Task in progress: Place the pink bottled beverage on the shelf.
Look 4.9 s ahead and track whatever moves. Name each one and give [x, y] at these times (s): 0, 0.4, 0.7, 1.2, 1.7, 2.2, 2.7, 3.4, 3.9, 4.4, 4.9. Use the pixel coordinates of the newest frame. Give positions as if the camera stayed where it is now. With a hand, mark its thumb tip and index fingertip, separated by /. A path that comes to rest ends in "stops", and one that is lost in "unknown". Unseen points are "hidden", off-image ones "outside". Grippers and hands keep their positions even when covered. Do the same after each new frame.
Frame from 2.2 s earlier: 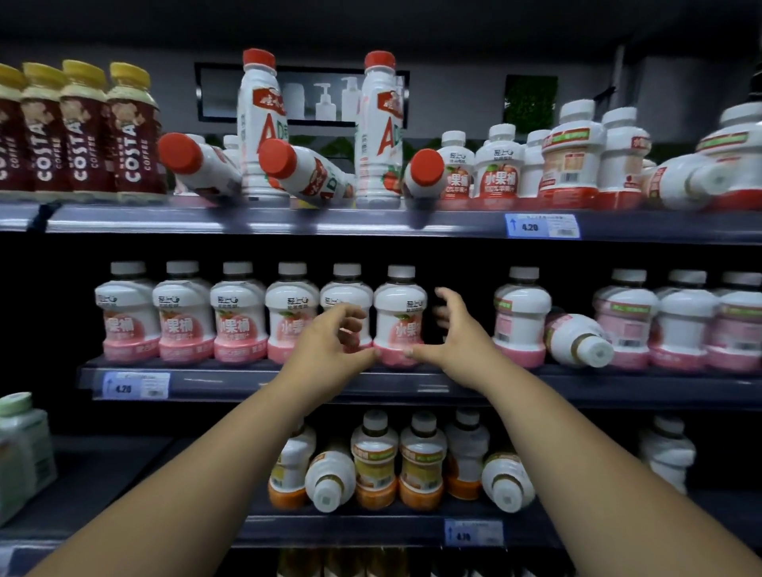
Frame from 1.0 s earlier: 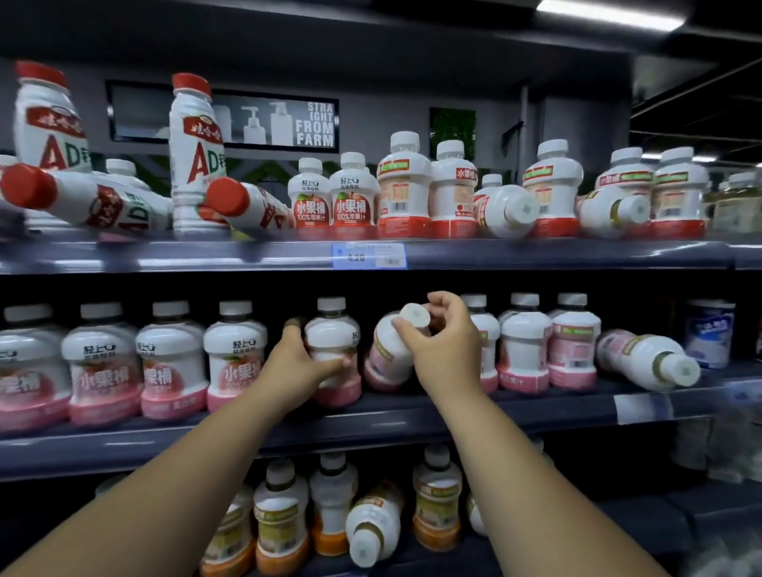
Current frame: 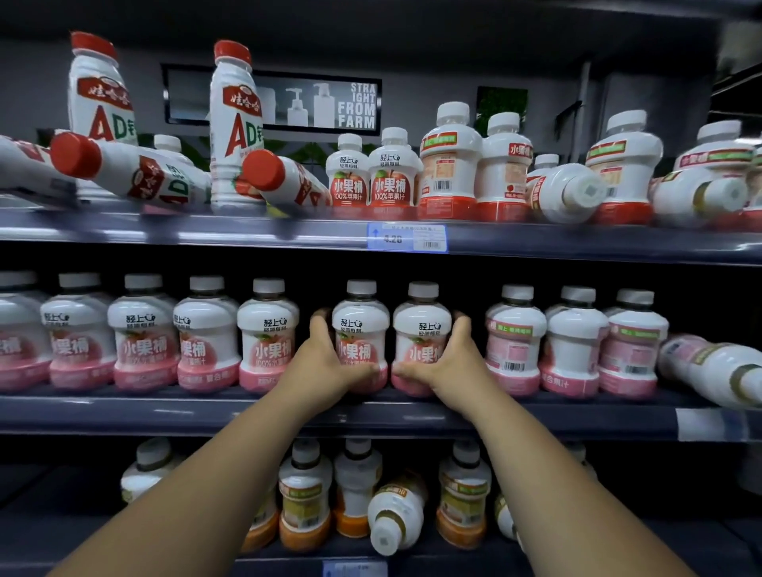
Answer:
white and pink juice bottle: [360, 337] [355, 337] [341, 337] [325, 338] stops
white and pink juice bottle: [421, 338] [416, 339] [400, 338] [384, 339] stops
white and pink juice bottle: [514, 340] [514, 340] [514, 340] [514, 340] [515, 340] [481, 338] [459, 339] [464, 340] [471, 340] [466, 339] [442, 338]
white and pink juice bottle: [574, 343] [574, 343] [574, 343] [574, 343] [577, 341] [544, 336] [521, 339] [535, 341] [535, 342] [524, 340] [504, 338]
left hand: [382, 369]/[335, 318] [380, 366]/[333, 319] [334, 369]/[305, 320] [387, 388]/[369, 346] [537, 384]/[510, 330] [523, 360]/[455, 311] [500, 360]/[441, 325] [498, 376]/[452, 332] [517, 376]/[461, 340] [508, 378]/[454, 314] [539, 390]/[498, 335]
right hand: [393, 370]/[440, 328] [403, 371]/[438, 325] [391, 373]/[424, 328] [423, 374]/[459, 331] [567, 385]/[593, 348] [557, 390]/[571, 334] [527, 371]/[566, 319] [537, 383]/[560, 308] [536, 384]/[557, 319] [522, 387]/[549, 314] [517, 387]/[550, 317]

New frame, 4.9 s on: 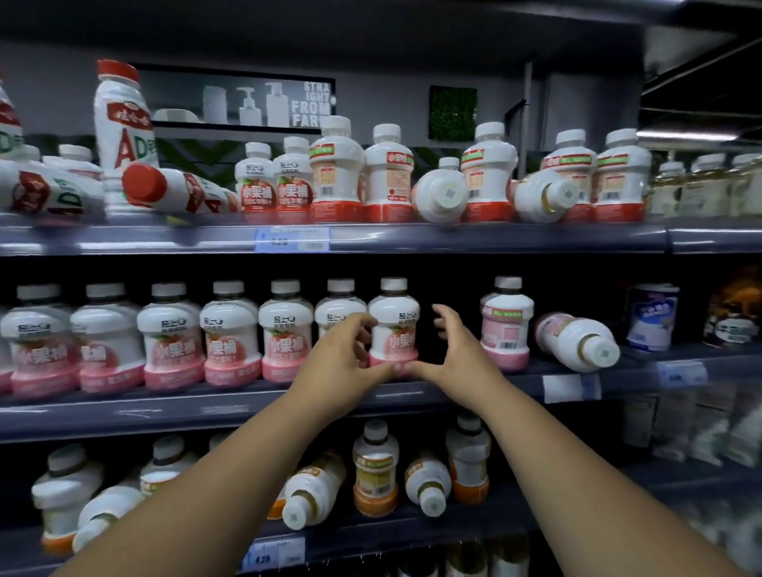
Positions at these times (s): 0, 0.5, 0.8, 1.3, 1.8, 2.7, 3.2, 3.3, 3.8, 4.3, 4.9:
white and pink juice bottle: [506, 324] [506, 324] [510, 322] [494, 324] [459, 326] [453, 326] [455, 326] [445, 327] [445, 327] [445, 309] [445, 309]
white and pink juice bottle: [576, 340] [569, 336] [566, 342] [560, 321] [514, 324] [508, 323] [505, 323] [493, 324] [494, 325] [485, 325] [485, 325]
left hand: [405, 367]/[379, 323] [517, 367]/[479, 313] [553, 347]/[503, 304] [525, 329]/[478, 295] [482, 341]/[453, 308] [490, 347]/[441, 312] [469, 341]/[445, 305] [461, 335]/[439, 308] [453, 345]/[449, 328] [430, 277]/[418, 241] [266, 238]/[259, 201]
right hand: [399, 367]/[434, 304] [556, 348]/[576, 312] [568, 360]/[598, 327] [575, 297]/[587, 292] [520, 348]/[540, 306] [515, 357]/[530, 307] [507, 360]/[524, 300] [496, 361]/[513, 301] [495, 355]/[518, 296] [441, 277]/[459, 236] [303, 244]/[314, 209]

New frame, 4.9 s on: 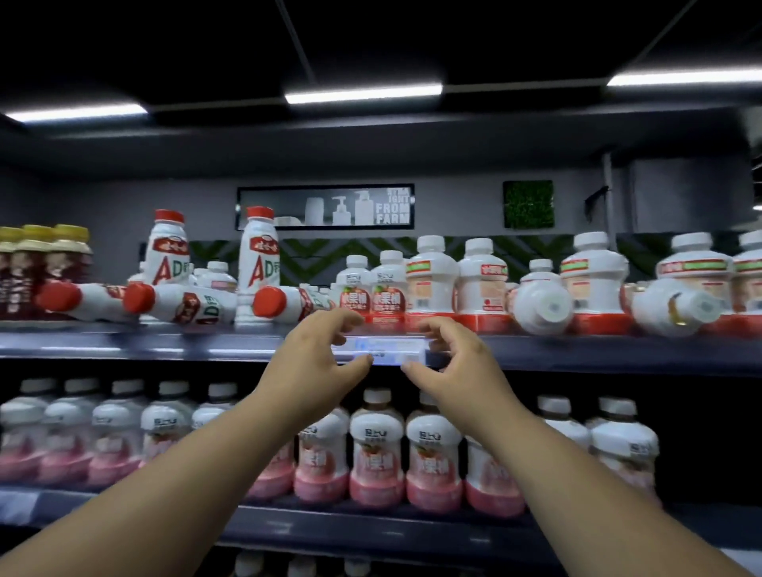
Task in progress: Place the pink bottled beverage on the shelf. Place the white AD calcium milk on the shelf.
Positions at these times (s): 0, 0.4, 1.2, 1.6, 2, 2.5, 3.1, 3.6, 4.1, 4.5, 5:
white AD calcium milk bottle with red cap: [289, 303] [289, 303] [288, 297] [303, 265] [307, 268] [295, 267] stops
white AD calcium milk bottle with red cap: [179, 303] [179, 303] [179, 303] [179, 303] [179, 303] [179, 303] [179, 303] [179, 303] [189, 303] [202, 286] [202, 266]
left hand: [368, 355]/[364, 319] [275, 343]/[269, 310] [260, 309]/[239, 252] [278, 295]/[238, 238] [283, 305]/[256, 251] [276, 306]/[249, 259] [266, 294]/[241, 252] [220, 319]/[215, 270] [90, 317]/[97, 276] [121, 331]/[114, 279] [175, 285]/[151, 237]
right hand: [403, 361]/[414, 326] [303, 333]/[307, 299] [264, 315]/[286, 288] [282, 220]/[312, 223] [275, 294]/[318, 263] [267, 299]/[304, 264] [266, 298]/[307, 256] [259, 294]/[288, 258] [135, 325]/[153, 278] [147, 300]/[169, 274] [145, 222]/[193, 221]

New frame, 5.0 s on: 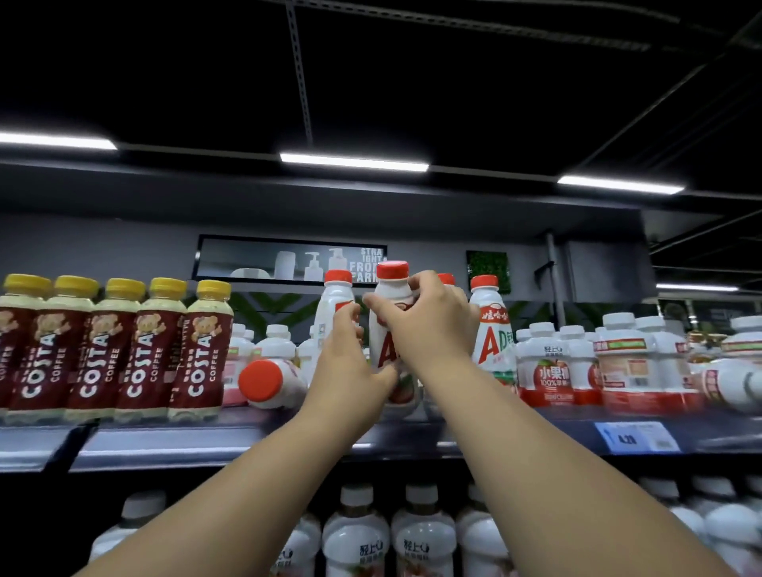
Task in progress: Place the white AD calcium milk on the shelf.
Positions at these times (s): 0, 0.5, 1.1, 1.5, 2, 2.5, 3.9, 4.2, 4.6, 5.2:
white AD calcium milk bottle with red cap: [335, 319] [335, 319] [335, 319] [335, 319] [335, 319] [335, 341] stops
white AD calcium milk bottle with red cap: [272, 383] [272, 383] [272, 383] [272, 383] [271, 379] [278, 364] [285, 337] [286, 336] [288, 337] [293, 335]
left hand: [401, 363]/[368, 305] [419, 356]/[388, 308] [421, 369]/[391, 318] [410, 370]/[396, 313] [293, 393]/[257, 323] [294, 387]/[275, 345] [297, 372]/[263, 338] [301, 377]/[267, 344] [301, 378]/[267, 327] [361, 395]/[342, 335]
right hand: [370, 288]/[406, 288] [439, 347]/[464, 311] [478, 366]/[512, 320] [436, 372]/[460, 320] [314, 374]/[341, 317] [317, 380]/[356, 328] [308, 384]/[362, 332] [309, 381]/[363, 321] [312, 382]/[365, 330] [444, 383]/[471, 341]

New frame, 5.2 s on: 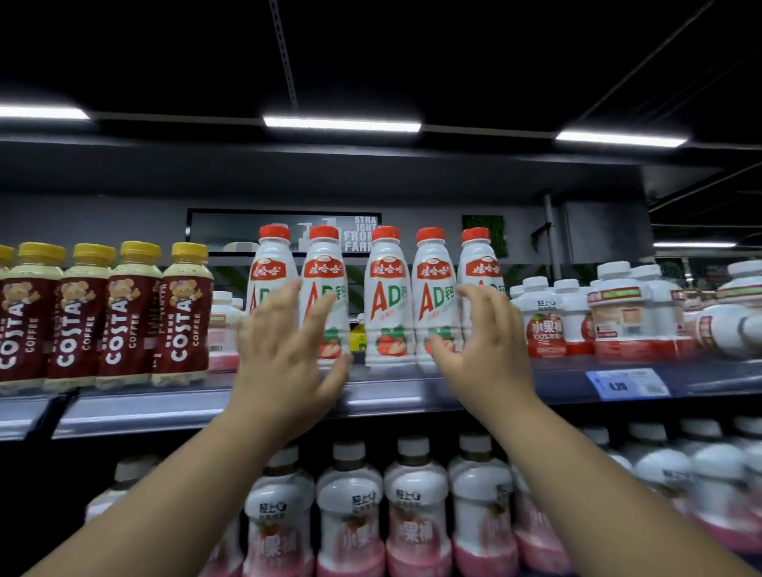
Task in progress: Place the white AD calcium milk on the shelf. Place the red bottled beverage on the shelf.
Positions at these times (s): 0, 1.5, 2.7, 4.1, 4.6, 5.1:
white AD calcium milk bottle with red cap: [481, 292] [471, 295] [469, 301] stops
white AD calcium milk bottle with red cap: [436, 297] [423, 290] [415, 301] stops
white and red juice bottle: [619, 312] [619, 312] [621, 313] [554, 316] stops
white and red juice bottle: [662, 312] [662, 312] [695, 312] [601, 314] stops
left hand: [346, 352]/[325, 292] [451, 359]/[433, 314] [667, 331]/[594, 289] [587, 333]/[530, 307] [588, 338]/[527, 304] [593, 337]/[516, 291]
right hand: [433, 338]/[460, 294] [465, 331]/[490, 281] [706, 343]/[702, 292] [605, 325]/[628, 285] [616, 333]/[623, 286] [611, 336]/[624, 290]

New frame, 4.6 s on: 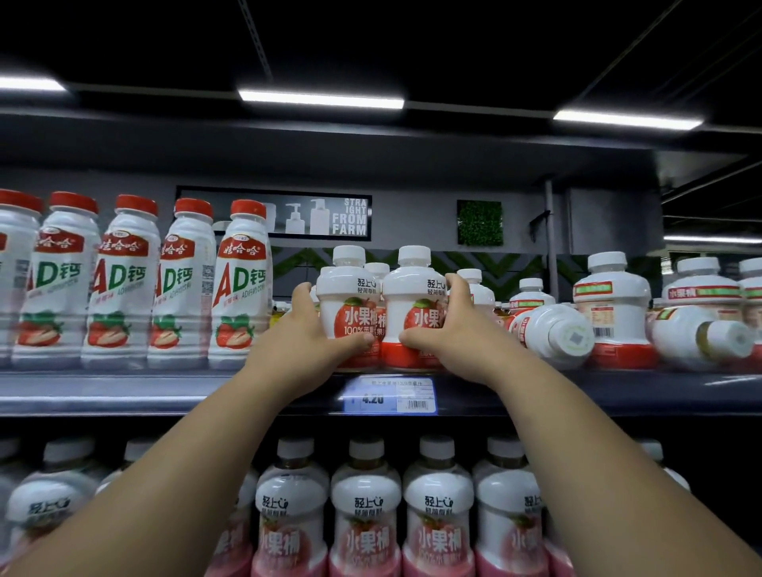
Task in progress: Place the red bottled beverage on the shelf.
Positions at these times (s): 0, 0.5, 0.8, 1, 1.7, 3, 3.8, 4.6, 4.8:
white and red juice bottle: [551, 334] [551, 334] [551, 334] [551, 334] [551, 334] [507, 306] [504, 309] [490, 309] [478, 308]
white and red juice bottle: [613, 310] [613, 310] [613, 310] [613, 310] [608, 304] [541, 308] [539, 310] [521, 307] [516, 308]
left hand: [371, 335]/[321, 292] [365, 335]/[311, 277] [368, 335]/[314, 277] [365, 335]/[318, 277] [551, 384]/[525, 311] [557, 325]/[491, 265] [545, 322]/[474, 248] [503, 344]/[473, 290] [517, 372]/[496, 337]
right hand: [399, 331]/[443, 275] [387, 334]/[439, 280] [386, 342]/[438, 274] [385, 344]/[439, 275] [585, 335]/[608, 285] [567, 314]/[613, 255] [554, 328]/[599, 270] [537, 345]/[563, 277] [529, 344]/[559, 272]

